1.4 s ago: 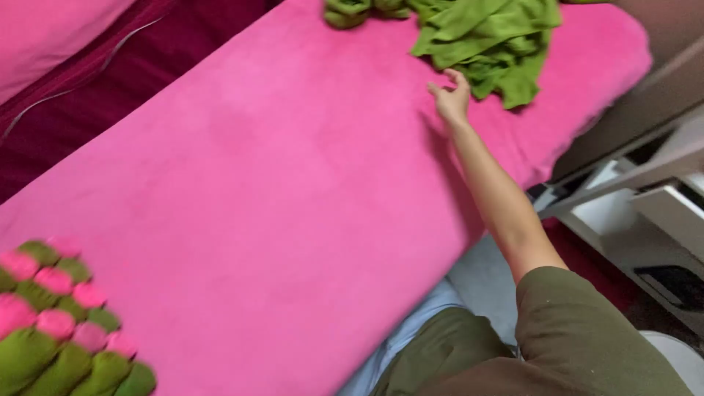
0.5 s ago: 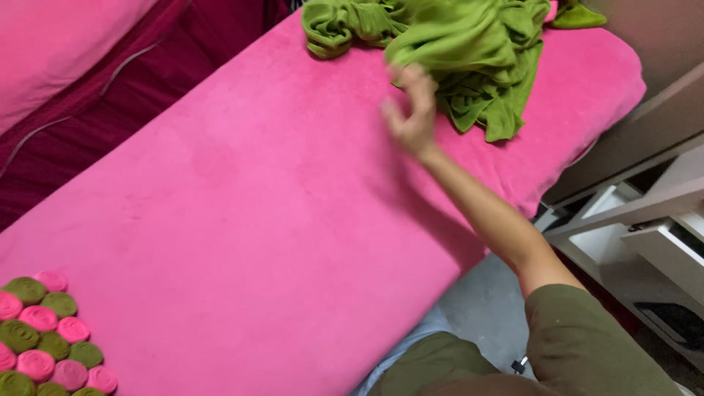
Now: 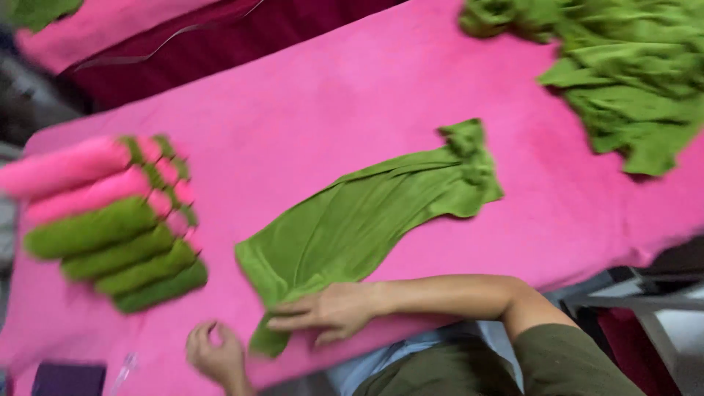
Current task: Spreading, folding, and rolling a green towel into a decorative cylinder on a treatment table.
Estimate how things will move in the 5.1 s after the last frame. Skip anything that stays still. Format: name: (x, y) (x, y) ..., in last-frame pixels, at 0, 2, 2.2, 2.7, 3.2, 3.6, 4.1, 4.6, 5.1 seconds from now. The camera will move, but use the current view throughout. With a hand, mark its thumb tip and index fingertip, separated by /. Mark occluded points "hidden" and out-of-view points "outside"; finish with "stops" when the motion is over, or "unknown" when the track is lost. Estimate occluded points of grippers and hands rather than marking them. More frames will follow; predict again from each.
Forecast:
green towel: (363, 220) (482, 292) (481, 301) (467, 257) (303, 108) (365, 168) (372, 179) (379, 202) (388, 194)
left hand: (215, 329)/(214, 324) (242, 351)/(248, 346) (261, 348)/(263, 347) (162, 288)/(171, 285) (74, 226)/(75, 219) (235, 276)/(235, 271) (232, 290)/(214, 297) (238, 325)/(212, 338) (250, 269)/(230, 265)

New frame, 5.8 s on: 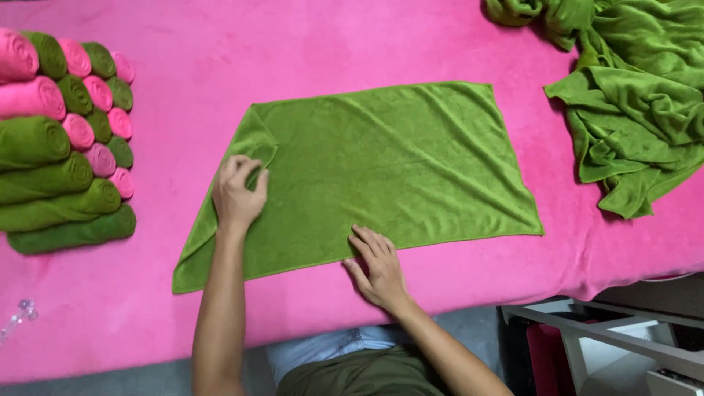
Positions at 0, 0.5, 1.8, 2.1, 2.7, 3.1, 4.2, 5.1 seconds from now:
green towel: (374, 174) (376, 170) (340, 178) (335, 180) (336, 181) (343, 184) (343, 180) (349, 183)
left hand: (262, 172)/(257, 166) (249, 167)/(244, 157) (195, 136)/(190, 123) (199, 136)/(190, 120) (195, 138)/(189, 121) (194, 140)/(188, 122) (194, 140)/(187, 123) (404, 151)/(387, 120)
right hand: (344, 262)/(348, 238) (344, 262)/(348, 240) (308, 219)/(312, 195) (317, 150)/(334, 111) (480, 78)/(495, 61) (511, 97)/(500, 91) (451, 100)/(477, 72) (474, 86)/(508, 63)

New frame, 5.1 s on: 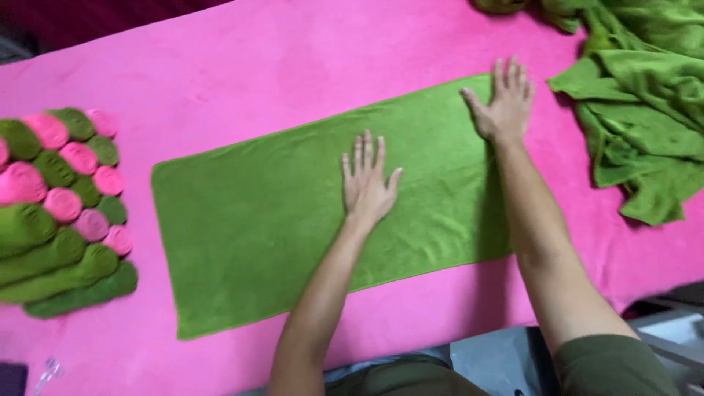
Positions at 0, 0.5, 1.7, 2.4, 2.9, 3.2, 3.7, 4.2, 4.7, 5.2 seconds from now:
left hand: (394, 166)/(372, 135) (203, 169)/(174, 151) (199, 167)/(167, 149) (192, 166)/(160, 149) (458, 188)/(441, 153) (312, 177)/(286, 153) (201, 211)/(168, 198) (198, 210)/(164, 197) (197, 213)/(161, 199) (430, 220)/(409, 183)
right hand: (462, 88)/(500, 56) (466, 90)/(503, 59) (358, 176)/(376, 137) (480, 133)/(512, 101) (483, 132)/(514, 100) (481, 132)/(511, 101) (460, 121)/(482, 107) (303, 272)/(309, 224) (481, 205)/(521, 169) (484, 203)/(525, 167)

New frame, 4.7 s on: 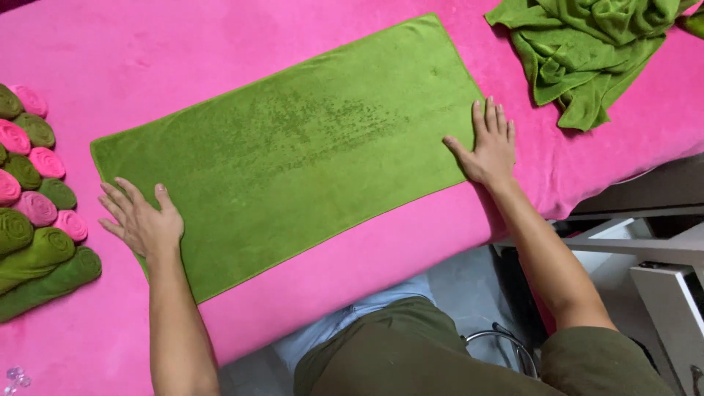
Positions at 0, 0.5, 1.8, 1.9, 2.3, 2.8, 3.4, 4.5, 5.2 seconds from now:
green towel: (303, 148) (304, 152) (305, 158) (305, 157) (284, 166) (263, 165) stops
left hand: (158, 187)/(114, 178) (400, 161)/(375, 128) (278, 234)/(230, 215) (384, 224)/(357, 187) (416, 97)/(418, 92) (291, 72)/(283, 78) (285, 75)/(280, 77) stops
right hand: (444, 137)/(475, 100) (446, 135)/(478, 97) (513, 155)/(531, 132) (506, 148)/(526, 123) (453, 58)/(456, 46) (435, 15)/(429, 0) (426, 17)/(426, 15) (439, 16)/(437, 2) (435, 26)/(431, 7)

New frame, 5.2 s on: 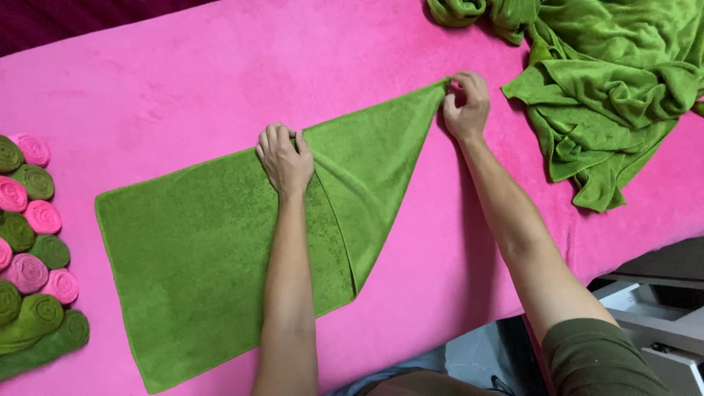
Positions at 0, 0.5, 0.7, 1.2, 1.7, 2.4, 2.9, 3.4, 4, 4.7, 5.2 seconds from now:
green towel: (269, 228) (269, 227) (270, 227) (267, 225) (262, 228) (278, 230) (279, 230) (280, 222) (275, 220) (283, 221) (284, 222)
left hand: (297, 132)/(292, 135) (297, 133)/(292, 138) (298, 133)/(293, 139) (295, 132)/(290, 137) (291, 135)/(271, 125) (356, 281)/(328, 265) (339, 236)/(325, 230) (300, 133)/(294, 136) (386, 133)/(389, 101) (393, 284)/(366, 251) (352, 295)/(349, 300)
right hand: (454, 95)/(451, 78) (446, 96)/(439, 78) (439, 109)/(435, 87) (432, 99)/(434, 76) (438, 100)/(436, 79) (447, 111)/(440, 81) (414, 130)/(439, 80) (439, 100)/(438, 80) (435, 104)/(435, 81) (436, 105)/(436, 82) (435, 103)/(435, 104)

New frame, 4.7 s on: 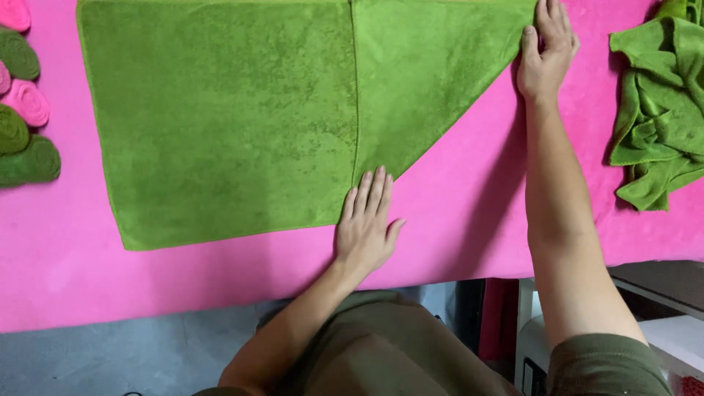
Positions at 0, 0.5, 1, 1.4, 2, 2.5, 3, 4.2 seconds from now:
green towel: (303, 112) (305, 113) (306, 110) (302, 110) (300, 107) (302, 108) (297, 115) (297, 130)
left hand: (405, 218)/(389, 175) (361, 216)/(356, 220) (368, 211)/(351, 223) (506, 86)/(520, 53) (494, 55)/(465, 5) (405, 45)/outside (392, 182)/(365, 134) (358, 222)/(346, 185)
right hand: (528, 28)/outside (529, 24)/(527, 27) (532, 20)/(535, 37) (533, 17)/outside (529, 26)/outside (533, 19)/outside (532, 23)/outside (369, 208)/(383, 170)

